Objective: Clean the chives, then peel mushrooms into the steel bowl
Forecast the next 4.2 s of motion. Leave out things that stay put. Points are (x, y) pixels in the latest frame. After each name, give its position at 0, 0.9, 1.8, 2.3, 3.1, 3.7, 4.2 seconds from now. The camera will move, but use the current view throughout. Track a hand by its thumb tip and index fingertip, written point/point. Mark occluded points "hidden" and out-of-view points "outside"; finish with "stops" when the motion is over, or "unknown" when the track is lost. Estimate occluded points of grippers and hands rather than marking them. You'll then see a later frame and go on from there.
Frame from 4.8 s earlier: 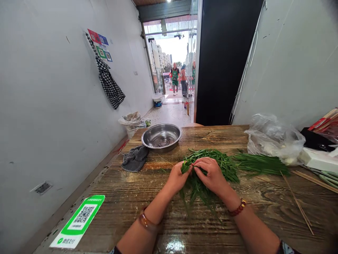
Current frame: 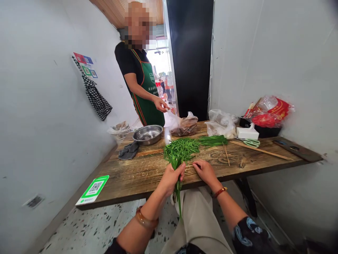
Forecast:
small bunch of green chives: (177, 173) (166, 146) hidden hidden hidden hidden hidden
left hand: (187, 163)/(183, 172) (170, 147)/(167, 150) (181, 158)/(180, 141) (180, 155)/(179, 142) (171, 143)/(174, 144) (158, 138)/(158, 141) (164, 144)/(161, 142)

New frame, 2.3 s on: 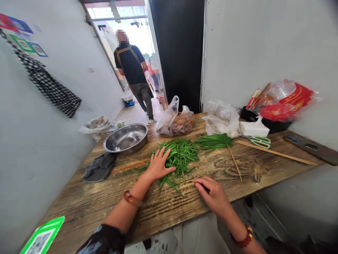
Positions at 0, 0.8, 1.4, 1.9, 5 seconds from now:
steel bowl: (126, 139) (126, 139) (126, 139) (126, 139) (133, 150)
left hand: (174, 169)/(170, 150) (159, 156)/(163, 155) (138, 149)/(140, 152) (149, 158)/(144, 154) (129, 165)/(129, 163)
right hand: (197, 184)/(192, 184) (196, 190)/(193, 187) stops

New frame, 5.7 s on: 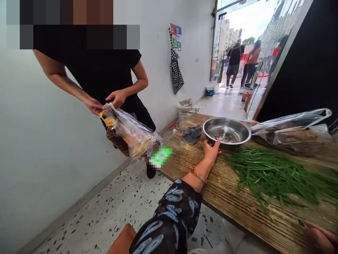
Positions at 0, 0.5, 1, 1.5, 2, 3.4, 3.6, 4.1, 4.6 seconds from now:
left hand: (219, 141)/(211, 140) (223, 164)/(219, 158) (224, 169)/(222, 162) (223, 169)/(222, 162) (224, 169)/(224, 163) (261, 173)/(263, 161) (262, 173)/(265, 162) (272, 185)/(271, 186) (216, 163)/(209, 144)

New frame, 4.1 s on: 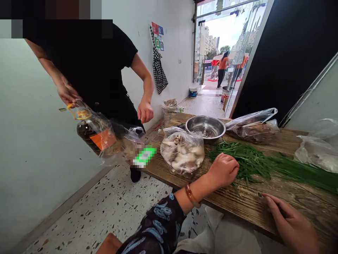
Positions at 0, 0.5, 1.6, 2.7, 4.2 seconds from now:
clear plastic bag of mushrooms: (182, 151) (182, 151) hidden (191, 153) (194, 149)
brown-capped mushroom: hidden hidden hidden (172, 161) (178, 156)
left hand: (239, 169)/(239, 170) (195, 156)/(189, 140) unknown
right hand: (266, 200)/(262, 196) (266, 201)/(262, 196) (265, 202)/(262, 195) (258, 186)/(255, 175) (204, 184)/(197, 175)

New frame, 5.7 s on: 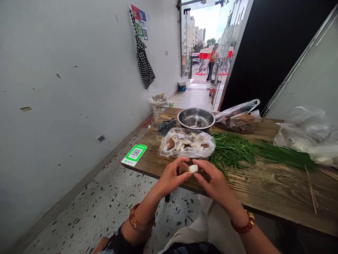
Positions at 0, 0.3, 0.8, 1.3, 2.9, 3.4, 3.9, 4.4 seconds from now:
clear plastic bag of mushrooms: (187, 144) (187, 144) (184, 147) (187, 152) (195, 144) (201, 139) stops
brown-capped mushroom: (187, 169) (193, 173) (211, 148) (208, 147) (223, 132) (225, 131) (221, 134) (219, 142)
left hand: (191, 175)/(191, 162) (191, 170)/(191, 159) (189, 167)/(191, 165) (208, 192)/(211, 190) (186, 138)/(185, 141) (236, 169)/(252, 158) unknown
right hand: (197, 174)/(193, 162) (198, 181)/(194, 174) (212, 158)/(212, 150) (208, 155)/(209, 149) (224, 139)/(226, 134) (228, 137)/(228, 134) (227, 138)/(224, 136) (228, 140)/(222, 141)

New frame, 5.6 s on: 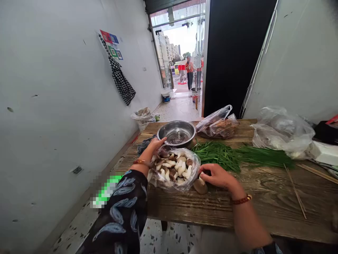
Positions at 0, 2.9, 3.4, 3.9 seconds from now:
steel bowl: (176, 133) (170, 124) hidden hidden
brown-capped mushroom: (201, 184) (197, 192) hidden hidden
gray cloth: (145, 145) (199, 118) (245, 158) (318, 136)
left hand: (168, 138)/(165, 139) (163, 154)/(157, 143) unknown
right hand: (201, 176)/(198, 178) (210, 116)/(209, 108) (209, 140)/(209, 127) (235, 131)/(230, 114)

